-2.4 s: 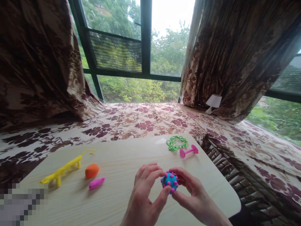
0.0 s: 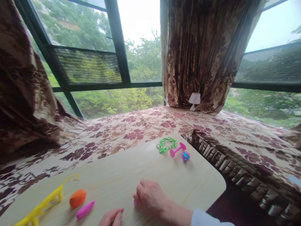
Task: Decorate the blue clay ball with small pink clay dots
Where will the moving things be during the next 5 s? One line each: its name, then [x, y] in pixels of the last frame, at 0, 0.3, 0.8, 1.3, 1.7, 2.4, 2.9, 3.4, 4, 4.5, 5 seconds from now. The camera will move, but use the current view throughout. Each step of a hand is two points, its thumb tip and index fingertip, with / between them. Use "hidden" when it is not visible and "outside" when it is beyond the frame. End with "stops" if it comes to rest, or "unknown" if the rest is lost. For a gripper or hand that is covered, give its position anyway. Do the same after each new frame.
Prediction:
yellow clay piece: [42, 207] [42, 207] [42, 207] [42, 207] [42, 207] [42, 207] [37, 211] [44, 207] [109, 202] [111, 206] [129, 191]
small pink and white clay ball: [135, 202] [135, 207] [135, 215] [134, 224] [131, 220] [125, 213] [101, 206] [104, 193] stops
right hand: [134, 201]/[139, 199] [125, 205]/[132, 200] [129, 210]/[136, 203] outside/[135, 216] [139, 182]/[143, 192] [119, 212]/[117, 217] [94, 198]/[97, 200] [87, 189]/[88, 190] [101, 205]/[93, 208] [125, 211]/[113, 211] [115, 198]/[115, 192]

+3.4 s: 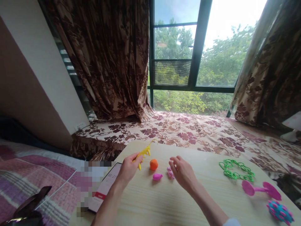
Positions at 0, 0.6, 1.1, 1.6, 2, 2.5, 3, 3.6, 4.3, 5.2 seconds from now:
yellow clay piece: [142, 154] [175, 181] [174, 185] [190, 185] [199, 189] [190, 188] [192, 186] [199, 197] [195, 193] [192, 189]
left hand: [145, 157]/[145, 158] [180, 171]/[178, 168] [181, 171]/[181, 181] [191, 177]/[202, 181] [204, 194]/[205, 192] [197, 190]/[200, 194] [192, 183]/[190, 175] [207, 202]/[205, 190] [168, 165]/[168, 160] [176, 172]/[179, 170]
right hand: [171, 162]/[169, 162] [186, 183]/[181, 180] [205, 206]/[197, 196] [192, 185]/[192, 180] [206, 171]/[203, 184] [199, 179]/[199, 184] [202, 186]/[199, 179] [205, 183]/[199, 192] [199, 188]/[199, 191] [201, 185]/[197, 193]

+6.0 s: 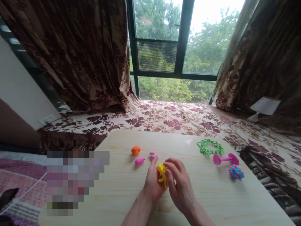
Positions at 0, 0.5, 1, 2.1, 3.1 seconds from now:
yellow clay piece: [162, 174] [177, 168] [174, 178] [176, 169] [182, 172]
left hand: [159, 157]/[166, 166] [171, 164]/[184, 170] [174, 168]/[176, 166] [173, 166]/[176, 163] [181, 172]/[184, 169]
right hand: [169, 172]/[163, 167] [178, 156]/[173, 167] [182, 165]/[175, 167] [176, 179]/[176, 162] [183, 162]/[178, 167]

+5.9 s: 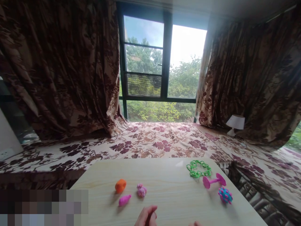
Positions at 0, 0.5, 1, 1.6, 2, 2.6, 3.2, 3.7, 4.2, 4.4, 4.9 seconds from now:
yellow clay piece: hidden [163, 199] [164, 220] [179, 194] [181, 194] [184, 194] [179, 195] [175, 196] [175, 197] [176, 198] [176, 200]

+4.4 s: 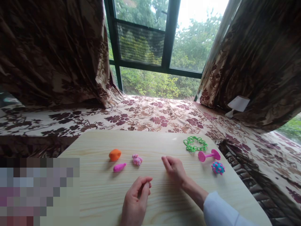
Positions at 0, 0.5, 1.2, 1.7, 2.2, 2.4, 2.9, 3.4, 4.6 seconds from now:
yellow clay piece: [171, 171] [172, 173] [152, 172] [156, 185] [161, 180] [163, 189] [158, 188] [161, 192] [146, 182]
left hand: [150, 185]/[152, 180] [148, 185]/[152, 179] [151, 181]/[150, 170] [154, 181]/[156, 180] [161, 184]/[163, 185] [163, 190]/[164, 185] [157, 177]/[157, 175] [156, 174]/[160, 184] [152, 173]/[152, 174]
right hand: [165, 159]/[166, 168] [168, 180]/[166, 182] [163, 158]/[149, 162] [161, 192]/[159, 178] [165, 182]/[162, 187] [165, 180]/[161, 189] [165, 184]/[159, 176] [166, 185]/[159, 183] [170, 184]/[163, 180]

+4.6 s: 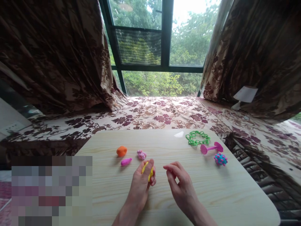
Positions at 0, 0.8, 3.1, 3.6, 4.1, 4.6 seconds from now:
yellow clay piece: [148, 171] [164, 178] hidden hidden [164, 171] [159, 170]
left hand: [152, 163]/[153, 165] [151, 163]/[171, 166] unknown
right hand: [169, 172]/[163, 169] [157, 170]/[158, 177] unknown

